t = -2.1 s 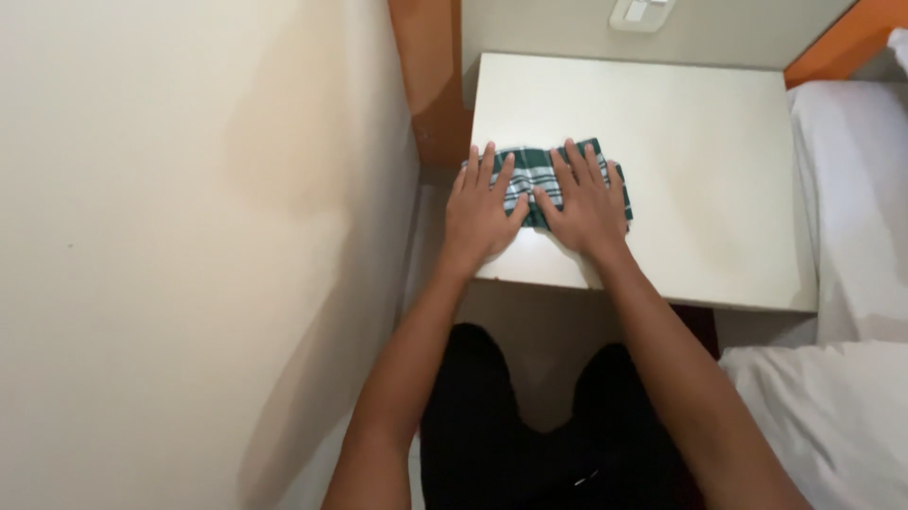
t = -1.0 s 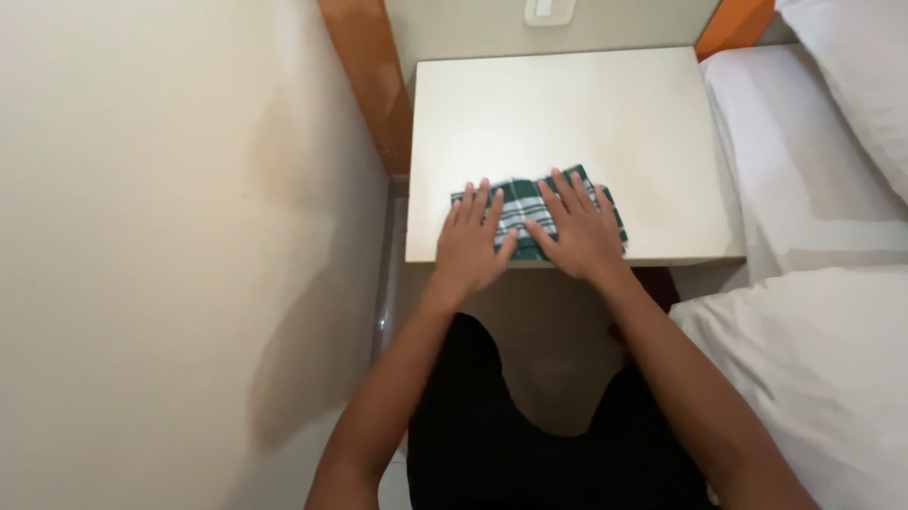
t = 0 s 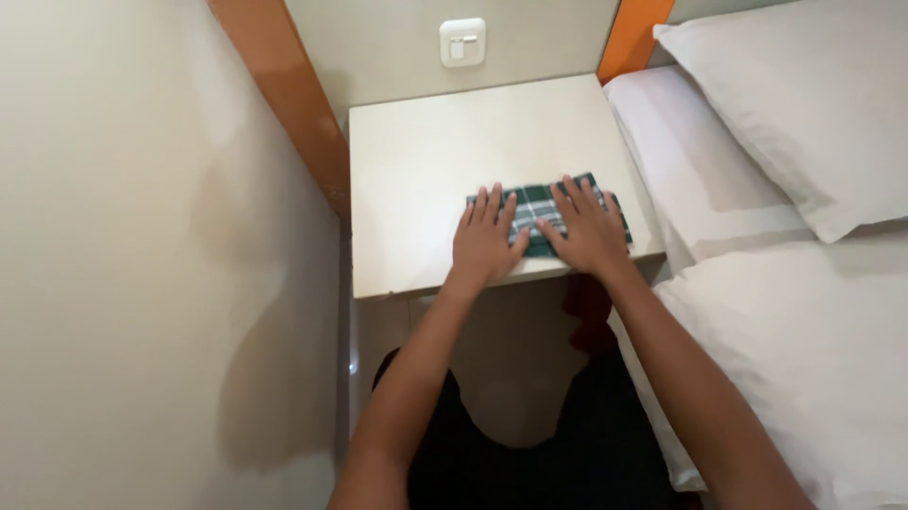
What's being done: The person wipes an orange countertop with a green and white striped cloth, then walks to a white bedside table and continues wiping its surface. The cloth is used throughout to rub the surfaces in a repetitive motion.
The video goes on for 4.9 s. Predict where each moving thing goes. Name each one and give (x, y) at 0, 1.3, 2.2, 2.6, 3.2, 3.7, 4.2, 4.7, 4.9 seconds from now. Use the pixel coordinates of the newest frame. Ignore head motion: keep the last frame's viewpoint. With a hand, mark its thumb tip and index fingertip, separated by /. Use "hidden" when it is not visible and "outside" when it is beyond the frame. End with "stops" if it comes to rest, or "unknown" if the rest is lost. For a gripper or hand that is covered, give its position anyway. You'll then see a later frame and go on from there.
green and white striped cloth: (546, 218) (440, 259) (438, 256) (507, 268) (554, 256) (550, 195) (537, 133) (527, 99) (527, 95)
left hand: (526, 231)/(510, 193) (421, 283)/(397, 245) (419, 274)/(397, 236) (485, 285)/(466, 242) (536, 277)/(531, 233) (540, 209)/(529, 169) (531, 143)/(518, 110) (525, 112)/(511, 79) (524, 104)/(509, 74)
right hand: (541, 222)/(557, 185) (432, 265)/(442, 215) (432, 263)/(444, 214) (499, 272)/(516, 226) (569, 252)/(576, 219) (550, 196)/(569, 162) (538, 131)/(555, 102) (529, 97)/(545, 68) (530, 92)/(545, 66)

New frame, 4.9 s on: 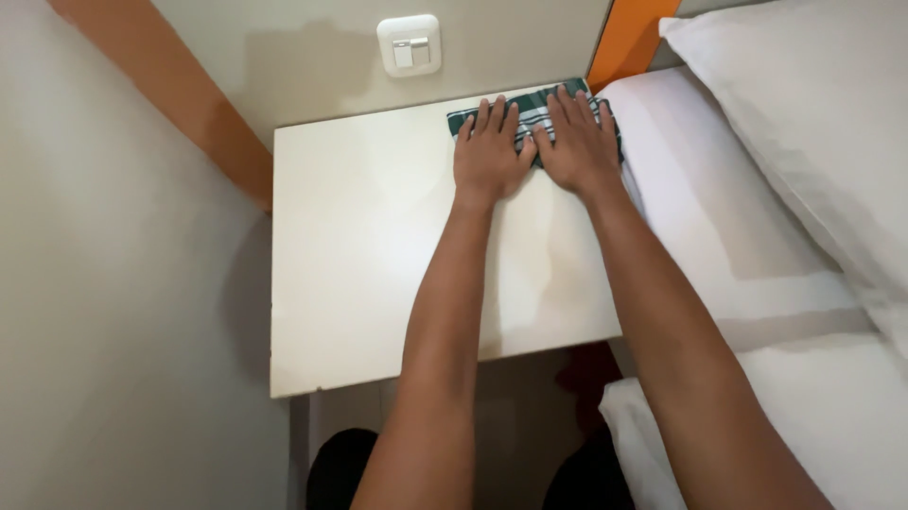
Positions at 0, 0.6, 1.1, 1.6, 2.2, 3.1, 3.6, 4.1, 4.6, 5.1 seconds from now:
green and white striped cloth: (533, 129) (542, 138) (550, 157) (552, 170) (544, 197) (492, 349) (361, 427) (355, 410) (358, 337) (350, 241)
left hand: (530, 140)/(512, 104) (536, 146)/(520, 110) (545, 165)/(528, 127) (545, 178)/(531, 139) (537, 209)/(523, 168) (482, 371)/(467, 321) (347, 453)/(320, 400) (341, 430)/(316, 374) (343, 354)/(310, 308) (332, 250)/(309, 209)
right hand: (537, 126)/(554, 95) (543, 140)/(563, 107) (552, 162)/(573, 127) (554, 175)/(575, 140) (543, 201)/(568, 163) (491, 359)/(507, 307) (357, 444)/(367, 378) (353, 424)/(368, 355) (353, 350)/(374, 288) (346, 255)/(359, 208)

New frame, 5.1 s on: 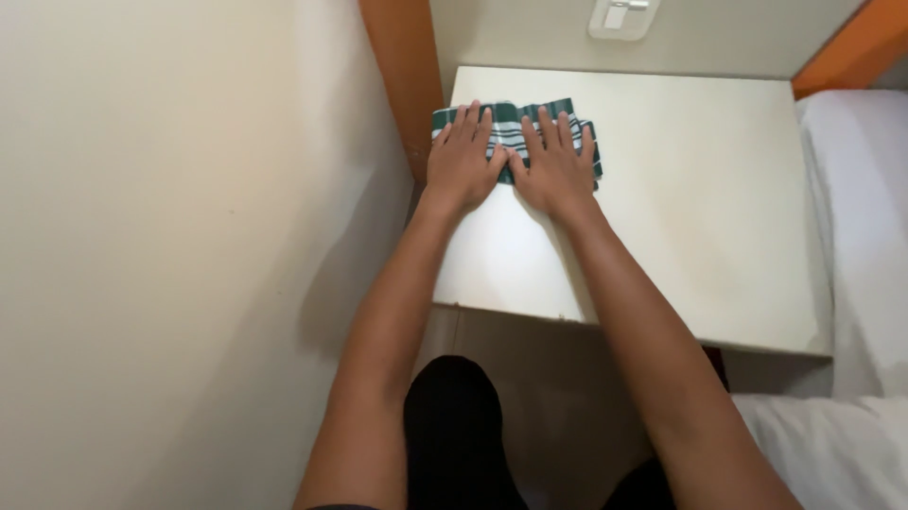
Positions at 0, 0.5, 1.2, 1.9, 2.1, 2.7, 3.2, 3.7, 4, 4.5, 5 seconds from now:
green and white striped cloth: (514, 143) (506, 89) (509, 120) (532, 198) (544, 155) (560, 68) (559, 47) (557, 144) (560, 201) (586, 158) (589, 141)
left hand: (500, 146)/(485, 110) (494, 88)/(479, 56) (495, 123)/(482, 89) (520, 207)/(507, 163) (535, 161)/(521, 122) (551, 68)/(537, 37) (550, 48)/(537, 18) (546, 147)/(535, 114) (548, 209)/(537, 171) (576, 167)/(565, 130) (579, 146)/(569, 111)
right hand: (511, 153)/(527, 118) (504, 95)/(521, 63) (507, 132)/(521, 98) (527, 212)/(541, 174) (542, 166)/(558, 130) (561, 71)/(578, 43) (558, 52)/(575, 25) (554, 152)/(570, 121) (557, 211)/(574, 177) (582, 165)/(605, 132) (586, 146)/(608, 117)

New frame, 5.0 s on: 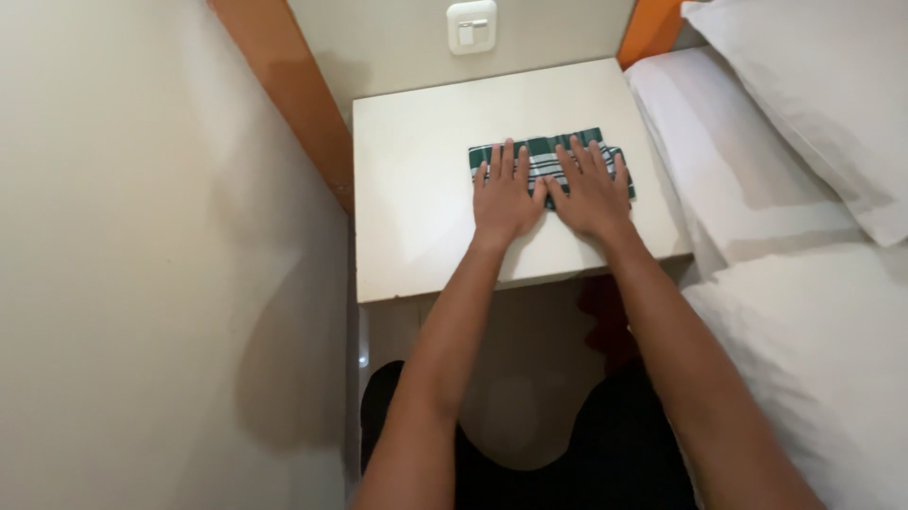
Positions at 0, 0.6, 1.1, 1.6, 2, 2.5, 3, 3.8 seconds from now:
green and white striped cloth: (549, 173) (578, 221) (588, 123) (586, 61) (583, 47) (584, 41) (579, 61) (581, 154)
left hand: (540, 180)/(521, 147) (572, 232)/(555, 192) (581, 130)/(560, 97) (579, 71)/(559, 40) (577, 57)/(556, 28) (581, 58)/(558, 27) (570, 66)/(556, 30) (573, 162)/(554, 127)
right hand: (548, 179)/(562, 145) (581, 229)/(594, 192) (588, 126)/(603, 93) (589, 64)/(603, 31) (586, 50)/(599, 18) (586, 45)/(597, 11) (578, 73)/(588, 44) (584, 170)/(593, 137)

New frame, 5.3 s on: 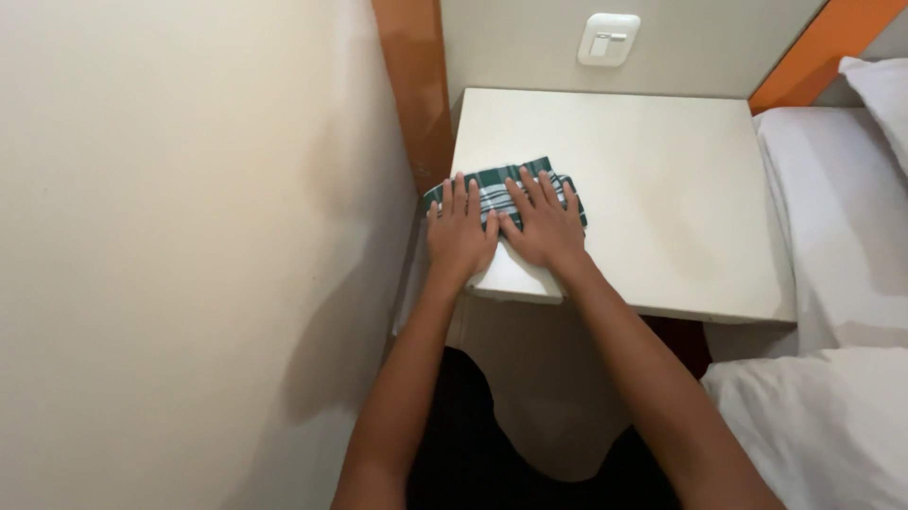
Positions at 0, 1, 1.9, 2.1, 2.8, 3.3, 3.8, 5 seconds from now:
green and white striped cloth: (504, 203) (508, 195) (624, 267) (647, 263) (656, 246) (658, 225) (656, 223) (554, 246)
left hand: (492, 212)/(468, 179) (497, 207)/(475, 173) (615, 280)/(596, 236) (637, 273)/(621, 227) (648, 258)/(651, 222) (652, 235)/(654, 202) (652, 237)/(652, 202) (545, 262)/(541, 227)
right hand: (501, 216)/(511, 179) (507, 211)/(518, 173) (622, 285)/(640, 243) (649, 276)/(665, 242) (655, 254)/(676, 220) (659, 231)/(680, 200) (658, 231)/(678, 198) (554, 259)/(561, 221)

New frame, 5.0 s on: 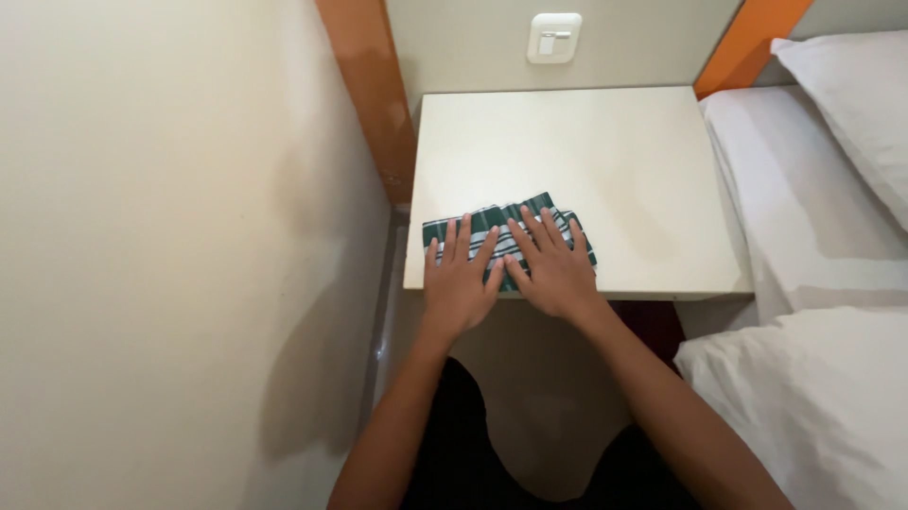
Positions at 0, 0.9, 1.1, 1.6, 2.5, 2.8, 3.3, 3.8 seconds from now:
green and white striped cloth: (508, 246) (481, 132) (477, 116) (472, 108) (468, 115) (482, 135) (500, 235) (508, 180)
left hand: (500, 263)/(493, 229) (476, 141)/(469, 115) (472, 122)/(467, 96) (469, 111)/(462, 88) (460, 121)/(456, 97) (476, 143)/(473, 117) (494, 250)/(488, 212) (502, 192)/(498, 159)
right hand: (509, 260)/(514, 221) (480, 142)/(490, 108) (478, 123)/(488, 92) (473, 113)/(482, 84) (469, 123)/(479, 93) (482, 145)/(494, 113) (499, 248)/(513, 208) (506, 189)/(521, 156)

